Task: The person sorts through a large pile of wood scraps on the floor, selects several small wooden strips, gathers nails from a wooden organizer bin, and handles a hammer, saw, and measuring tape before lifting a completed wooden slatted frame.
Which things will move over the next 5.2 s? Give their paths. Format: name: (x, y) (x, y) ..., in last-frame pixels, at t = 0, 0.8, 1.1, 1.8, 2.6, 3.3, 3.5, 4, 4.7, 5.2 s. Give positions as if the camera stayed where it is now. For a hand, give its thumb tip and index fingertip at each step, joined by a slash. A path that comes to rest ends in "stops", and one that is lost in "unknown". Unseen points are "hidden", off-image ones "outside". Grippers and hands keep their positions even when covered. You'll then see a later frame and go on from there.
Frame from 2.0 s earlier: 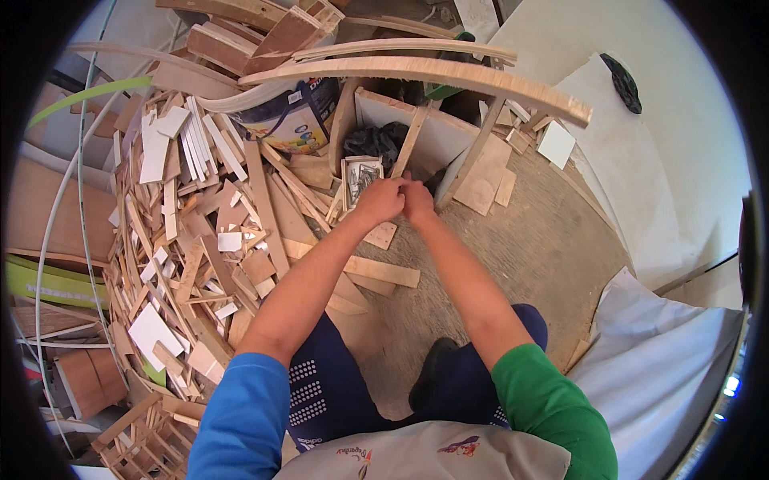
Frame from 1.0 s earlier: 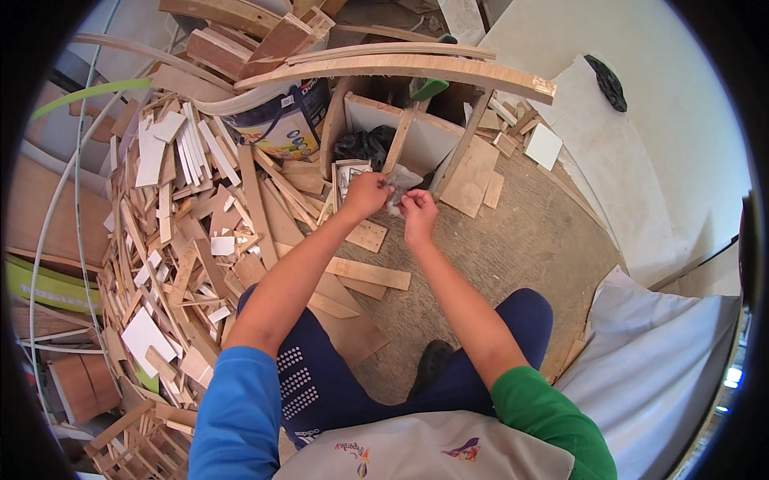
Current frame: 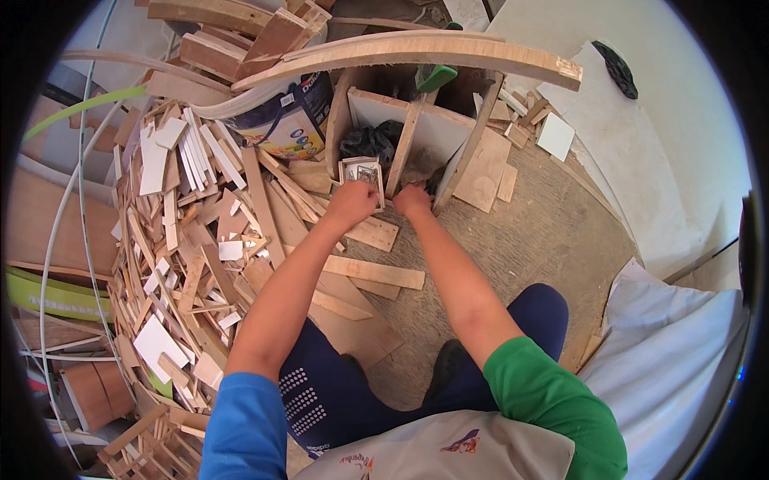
black pliers: hidden hidden hidden (405, 197) (411, 169) (402, 156) (407, 160) (401, 165) (436, 315) hidden
wooden-handled hammer: hidden hidden hidden hidden hidden hidden (550, 107) (537, 226) (519, 327) hidden
left hand: (379, 195)/(377, 193) (379, 209)/(377, 202) (387, 190)/(382, 185) (400, 164)/(416, 187) (431, 179)/(415, 172) (420, 166)/(409, 166) (419, 177)/(411, 171) (415, 169)/(414, 171) (434, 303)/(426, 307) unknown
right hand: (397, 197)/(412, 189) (412, 192)/(412, 191) (416, 183)/(410, 179) (425, 202)/(407, 183) (482, 88)/(491, 80) (493, 73)/(490, 70) (549, 111)/(542, 101) (604, 164)/(576, 157) (507, 278)/(507, 282) unknown

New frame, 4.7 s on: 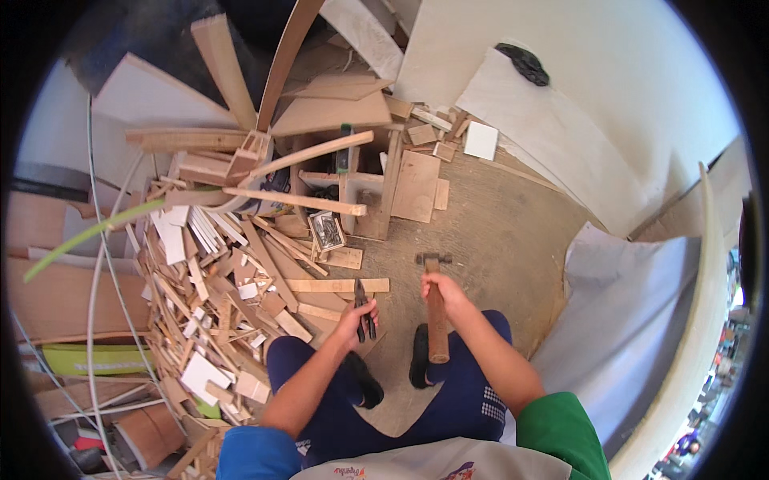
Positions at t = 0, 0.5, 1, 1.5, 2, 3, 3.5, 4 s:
black pliers: (363, 308) (542, 436) outside outside outside outside outside outside
wooden-handled hammer: (435, 307) (563, 446) outside outside outside outside outside outside
left hand: (374, 301)/(372, 305) (512, 373)/(502, 382) (560, 441)/(559, 420) outside outside outside outside outside
right hand: (424, 276)/(424, 278) (550, 413)/(545, 419) outside outside outside outside outside outside

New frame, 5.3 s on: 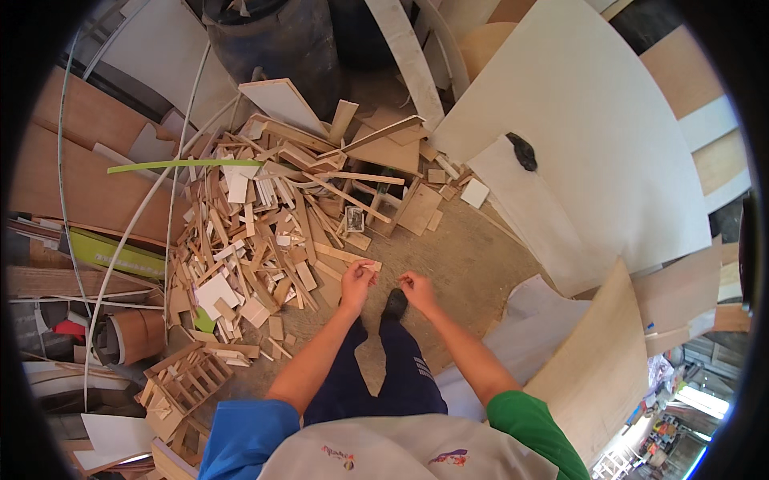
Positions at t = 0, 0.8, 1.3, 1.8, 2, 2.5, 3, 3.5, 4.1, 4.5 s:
green-handled hand saw: (382, 192) (382, 192) (378, 185) (378, 181) (375, 181) (393, 197) (399, 222) (416, 243) (551, 352) (542, 471)
left hand: (370, 267)/(372, 263) (370, 230)/(370, 225) (378, 226)/(381, 222) (376, 232)/(378, 232) (373, 229)/(375, 229) (375, 235)/(378, 234) (380, 253)/(384, 255) (386, 272)/(387, 270) (476, 339)/(474, 338) (493, 449)/(486, 448)
right hand: (402, 281)/(401, 278) (386, 194)/(389, 194) (382, 187)/(385, 186) (373, 182)/(375, 181) (371, 180)/(373, 178) (414, 228)/(416, 220) (398, 277)/(406, 263) (387, 288)/(398, 279) (462, 359)/(482, 355) (481, 464)/(492, 460)

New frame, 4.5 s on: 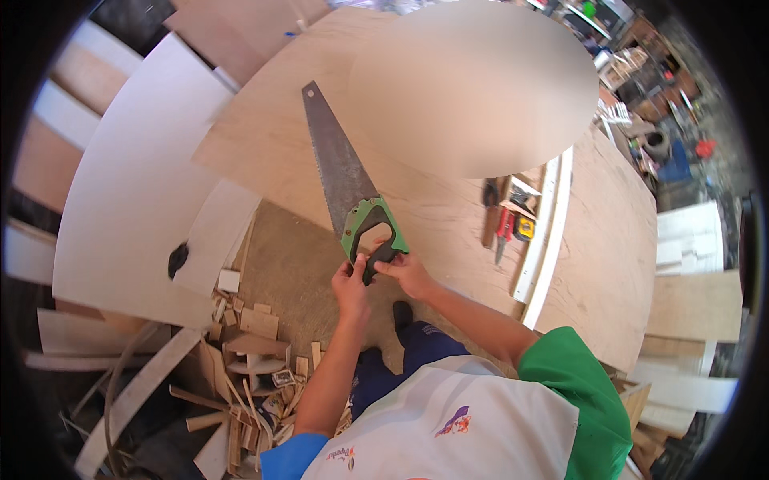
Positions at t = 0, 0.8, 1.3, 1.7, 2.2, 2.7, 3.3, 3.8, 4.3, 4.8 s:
green-handled hand saw: (350, 186) (454, 186) stops
long wooden strip: (252, 403) (252, 403) (252, 403) (252, 403) (252, 403) (252, 403) (250, 403) (257, 426) (264, 412) (266, 388)
shorter wooden strip: (237, 394) (237, 394) (237, 394) (237, 394) (237, 394) (237, 394) (240, 405) (239, 429) (243, 428) (260, 419)
left hand: (359, 254)/(366, 258) (429, 228)/(428, 226) (421, 235)/(416, 225) (313, 300)/(315, 295) (268, 406)/(268, 401) (270, 403)/(270, 398) (244, 396)/(237, 386) (249, 424)/(242, 420) (244, 414)/(242, 409) (249, 390)/(251, 385)
right hand: (378, 265)/(378, 244) (448, 235)/(449, 230) (438, 242)/(449, 234) (328, 299)/(323, 296) (270, 383)/(271, 382) (231, 363)/(231, 362) (237, 384)/(242, 386) (244, 384)/(247, 384) (245, 374)/(246, 376) (255, 372)/(255, 369)

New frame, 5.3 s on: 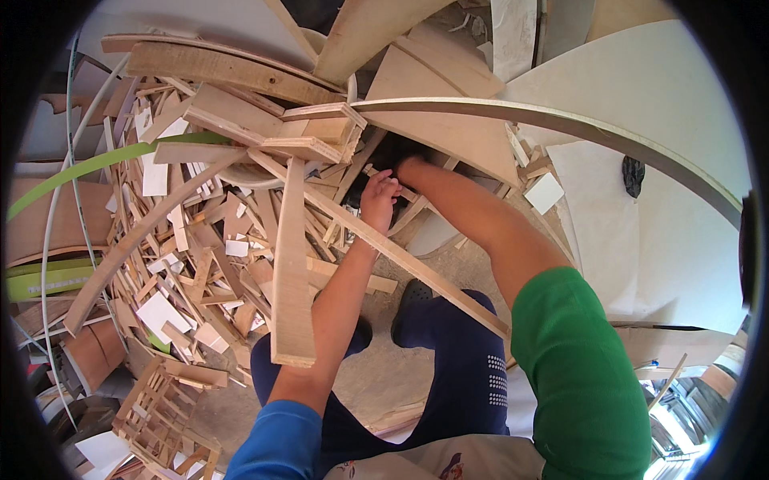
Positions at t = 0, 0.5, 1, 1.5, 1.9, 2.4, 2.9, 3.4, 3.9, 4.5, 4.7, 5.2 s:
worn piece of sandpaper: hidden hidden (414, 189) (521, 258) (538, 445) outside outside outside outside outside stops
long wooden strip: (375, 238) (371, 237) (384, 241) (404, 235) (404, 235) hidden hidden hidden hidden hidden hidden hidden
left hand: (393, 180)/(393, 173) (395, 188)/(398, 182) (389, 228)/(391, 220) (449, 297)/(438, 275) outside/(546, 448) outside outside outside outside outside outside outside
right hand: (403, 177)/(400, 175) (409, 180)/(408, 180) (430, 190)/(427, 182) (576, 249)/(566, 241) (571, 448)/(580, 423) outside outside outside outside outside outside outside

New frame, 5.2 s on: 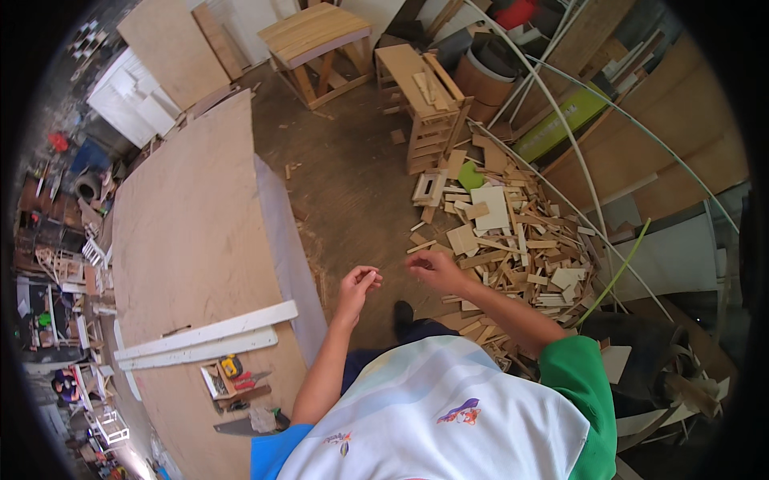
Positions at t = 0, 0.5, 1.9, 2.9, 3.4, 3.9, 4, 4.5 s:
left hand: (372, 273)/(377, 271) (396, 190)/(400, 193) (404, 40)/(406, 44) (421, 66)/(418, 63) (425, 67)/(421, 68) (420, 69)/(420, 69) (420, 68)/(420, 69) (427, 65)/(424, 68)
right hand: (413, 270)/(410, 265) (428, 192)/(426, 188) (414, 52)/(415, 53) (462, 114)/(471, 121) (465, 119)/(464, 126) (466, 117)/(467, 124) (466, 119)/(467, 126) (471, 112)/(468, 123)

